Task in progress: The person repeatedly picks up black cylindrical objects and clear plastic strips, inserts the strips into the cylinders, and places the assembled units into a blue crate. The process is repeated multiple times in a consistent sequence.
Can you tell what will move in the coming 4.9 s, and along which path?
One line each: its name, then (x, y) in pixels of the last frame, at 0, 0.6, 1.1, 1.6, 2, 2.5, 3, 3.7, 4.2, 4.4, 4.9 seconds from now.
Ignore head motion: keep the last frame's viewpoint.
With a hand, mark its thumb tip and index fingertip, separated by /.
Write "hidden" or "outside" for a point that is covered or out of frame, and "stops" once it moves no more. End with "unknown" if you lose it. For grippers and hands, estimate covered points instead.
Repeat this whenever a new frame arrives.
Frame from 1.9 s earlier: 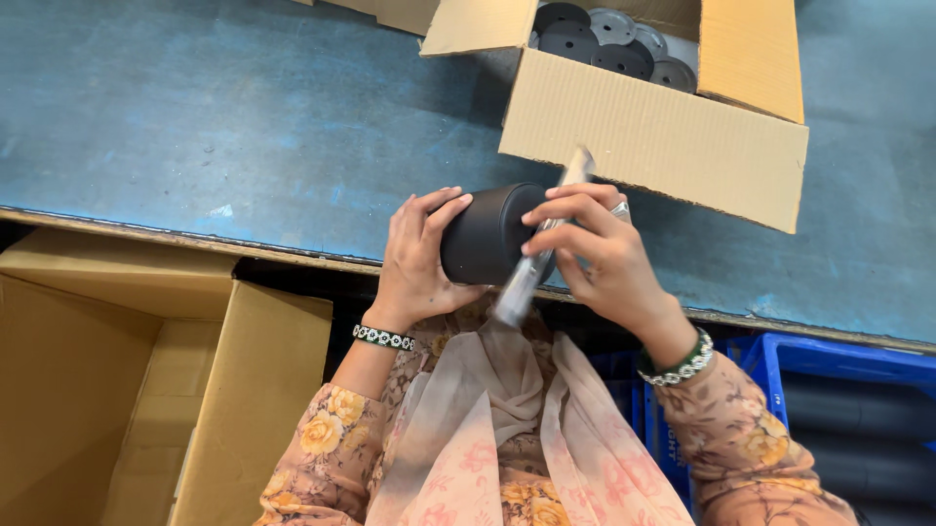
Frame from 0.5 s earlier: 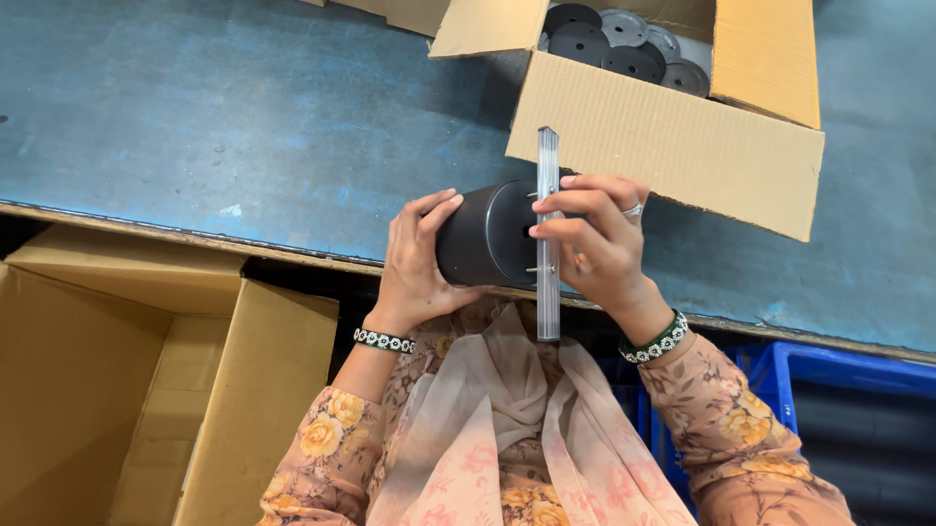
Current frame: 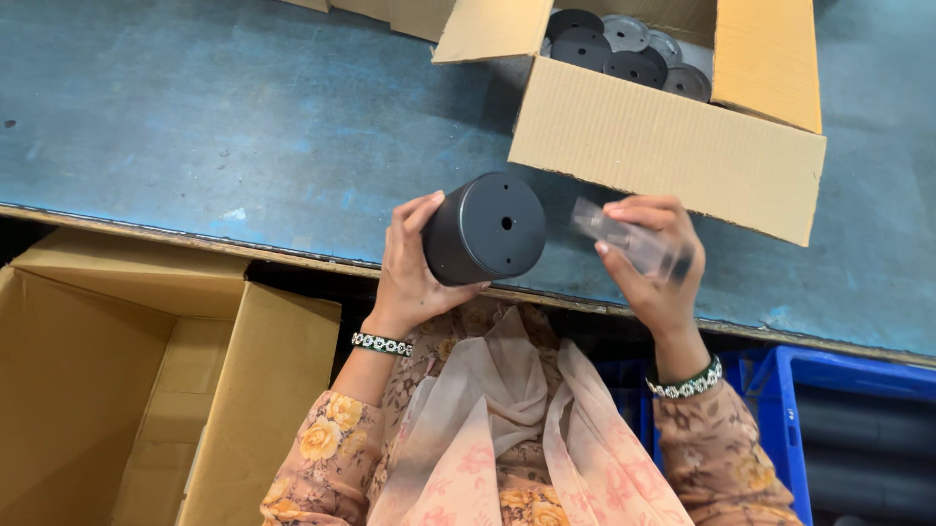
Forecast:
black cylindrical housing: (465, 237) (475, 238) (494, 247) (493, 242) (495, 246) (488, 235) (518, 247) (706, 325) outside outside outside
black round lid with holes: (503, 224) (507, 225) (535, 245) (548, 244) (658, 52) (632, 68) hidden hidden hidden hidden hidden
clear plastic strip with two pins: (629, 240) (582, 227) (578, 242) (575, 257) stops
left hand: (484, 280)/(435, 195) (489, 282)/(441, 197) (495, 287)/(465, 211) (492, 286)/(459, 207) (485, 285)/(451, 208) (479, 282)/(443, 199) (487, 288)/(469, 215) (560, 309)/(603, 268) (565, 281)/(550, 225) (568, 280)/(553, 231) (556, 278)/(546, 225)
right hand: (600, 240)/(614, 217) (587, 245)/(593, 218) (520, 283)/(541, 245) (534, 302)/(556, 246) (622, 111)/(658, 80) (602, 114)/(626, 90) (586, 194)/(514, 205) (712, 364)/(672, 341) outside outside (861, 520)/outside

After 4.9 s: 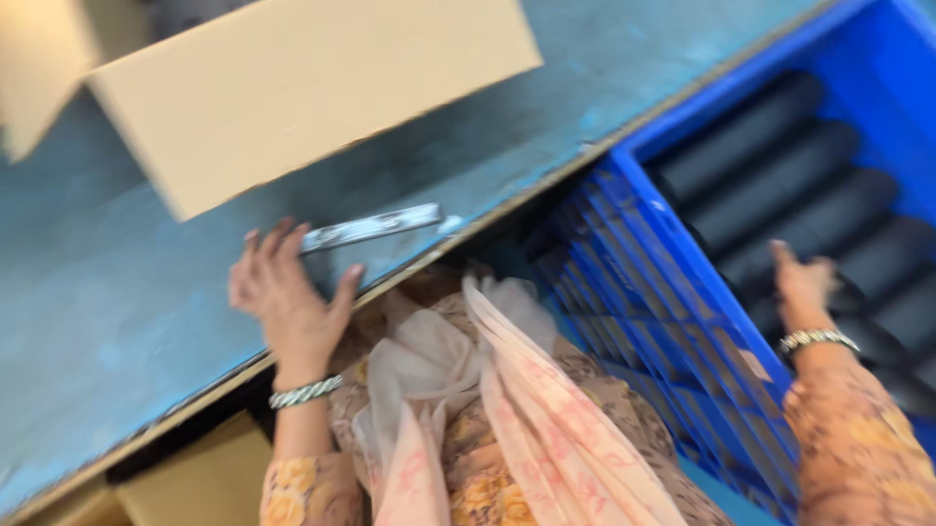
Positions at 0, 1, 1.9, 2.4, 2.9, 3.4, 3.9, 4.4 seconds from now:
black cylindrical housing: (758, 263) (742, 292) (742, 292) (742, 292) (742, 292) (742, 292) (742, 292) hidden
clear plastic strip with two pins: (366, 228) (357, 247) (370, 247) (375, 247) (382, 248) (378, 243) (394, 250) (403, 244)
left hand: (360, 268)/(302, 230) (317, 278)/(291, 249) (318, 289)/(306, 258) (327, 290)/(312, 260) (333, 292)/(320, 263) (327, 293)/(314, 261) (328, 295)/(321, 265) (332, 296)/(322, 264)
right hand: (772, 238)/(811, 253) (438, 226)/(417, 212) (447, 219)/(419, 204) (449, 212)/(430, 203) (448, 208)/(434, 202) (457, 205)/(437, 195) (471, 212)/(460, 201) (471, 203)/(449, 189)

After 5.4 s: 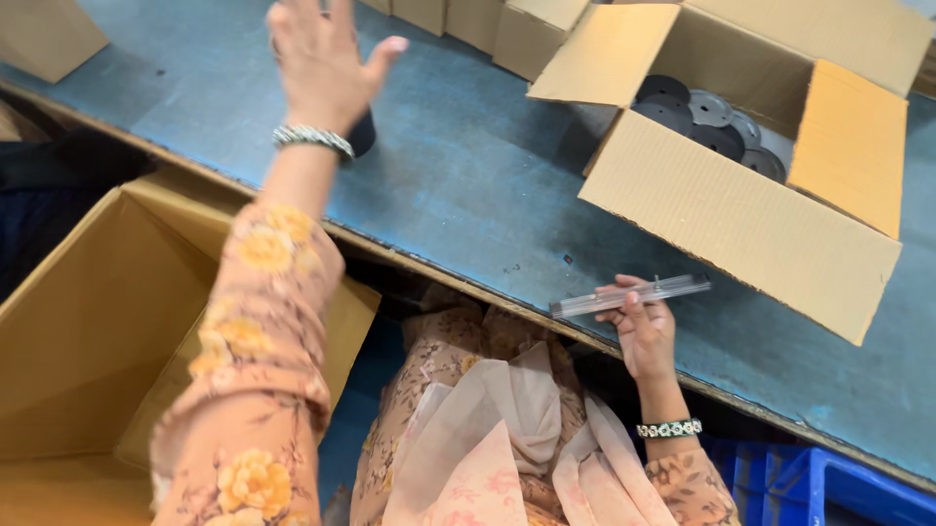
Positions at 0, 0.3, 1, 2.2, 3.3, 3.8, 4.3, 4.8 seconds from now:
clear plastic strip with two pins: (630, 297) (622, 308) (598, 321) (571, 354) (562, 343) (548, 371) (573, 373) (566, 372)
black cylindrical housing: (345, 117) (332, 97) (419, 262) (469, 340) (474, 347) (478, 358) stops
black round lid with holes: hidden hidden (493, 269) (552, 352) (550, 357) (532, 363) (557, 366) (555, 369)
left hand: (399, 51)/outside (365, 88)/(315, 22) (350, 259)/(377, 211) (406, 332)/(428, 275) (410, 335)/(437, 288) (418, 330)/(461, 306) (413, 344)/(440, 295) (411, 348)/(435, 294)
right hand: (634, 294)/(620, 279) (623, 308)/(612, 291) (612, 309)/(593, 278) (567, 343)/(581, 291) (560, 377)/(564, 316) (557, 384)/(530, 378) (581, 377)/(585, 321) (564, 385)/(561, 323)

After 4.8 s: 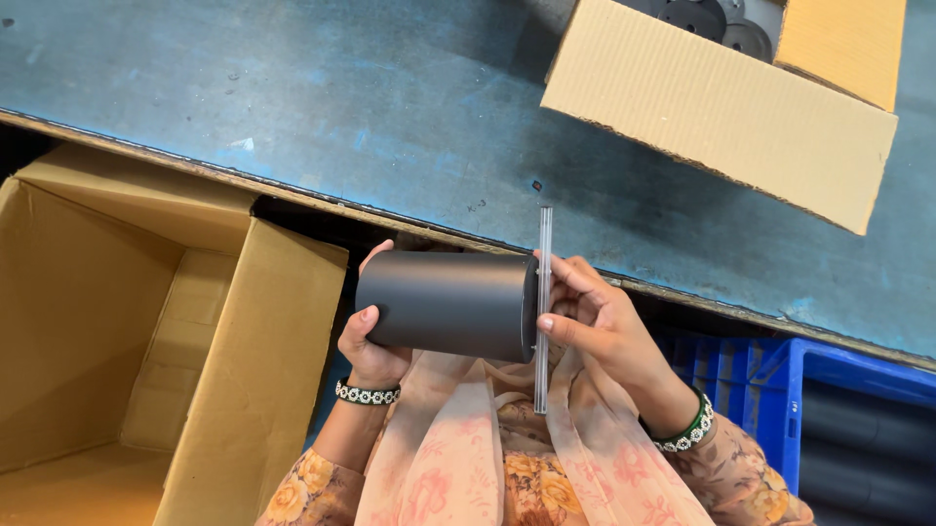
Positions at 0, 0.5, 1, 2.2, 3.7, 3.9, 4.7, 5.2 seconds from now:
clear plastic strip with two pins: (543, 310) (517, 312) (532, 281) (530, 345) (527, 362) (530, 353) (732, 18) (712, 30)
black cylindrical housing: (446, 304) (450, 304) (447, 304) (465, 329) (458, 316) (461, 312) (469, 326) (448, 331)
black round lid with holes: (531, 308) (499, 306) (520, 305) (504, 340) (501, 311) (504, 306) outside (728, 27)
left hand: (370, 309)/(391, 243) (371, 294)/(417, 255) (373, 302)/(404, 253) (400, 297)/(454, 274) (397, 306)/(446, 295) (396, 305)/(448, 296) (402, 314)/(442, 302) (381, 321)/(423, 310)
right hand: (542, 324)/(533, 257) (536, 340)/(513, 324) (535, 324)/(529, 260) (528, 358)/(525, 373) (528, 380)/(506, 334) (533, 373)/(508, 329) (704, 67)/(749, 15) (713, 57)/(731, 33)

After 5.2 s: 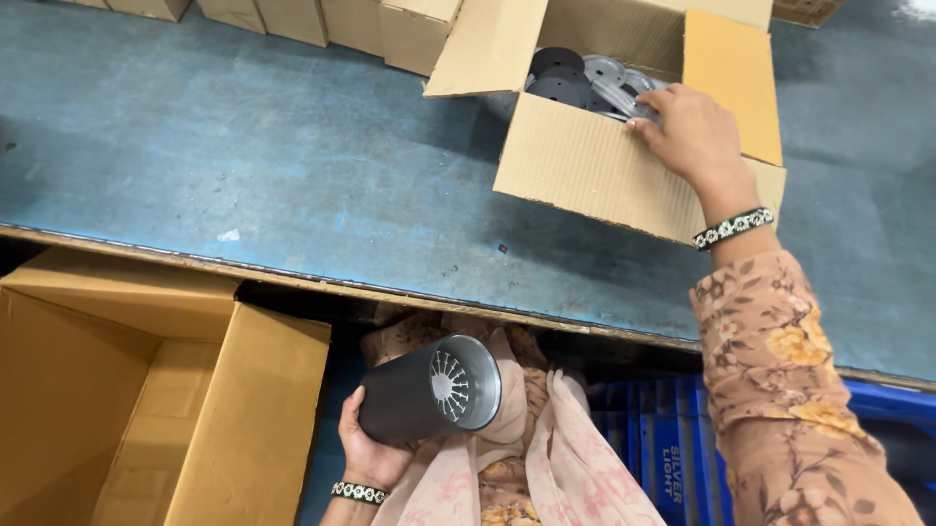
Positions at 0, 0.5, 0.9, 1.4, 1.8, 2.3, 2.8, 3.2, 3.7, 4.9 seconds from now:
clear plastic strip with two pins: (632, 102) (655, 93) (545, 255) (570, 233) stops
black cylindrical housing: (427, 392) (445, 390) (439, 378) (488, 381) (656, 353) outside outside outside hidden hidden
left hand: (360, 388)/(401, 372) (374, 383)/(412, 364) (371, 378)/(413, 362) (413, 347)/(439, 311) (441, 328)/(475, 321) (463, 349)/(464, 339) (471, 352)/(474, 341) (472, 353)/(477, 342) (469, 363)/(469, 360) (411, 355)/(432, 345)
right hand: (631, 126)/(643, 106) (646, 98)/(642, 77) (543, 266)/(536, 244) (568, 349)/(510, 344) (708, 415)/(668, 386) outside outside outside outside (574, 262)/(567, 262)

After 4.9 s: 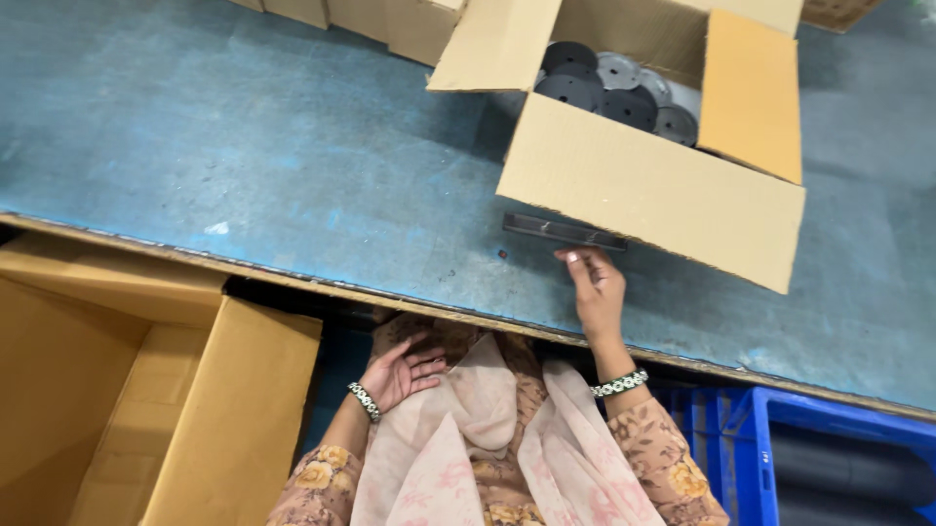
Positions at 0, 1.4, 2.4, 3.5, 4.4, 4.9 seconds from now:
clear plastic strip with two pins: (565, 232) (543, 257) (522, 240) (522, 237) (532, 226) (518, 231)
right hand: (568, 258)/(562, 257) (549, 247)/(543, 239) (520, 228)/(537, 237) (521, 224)/(537, 235) (537, 215)/(545, 229) (517, 221)/(534, 229)

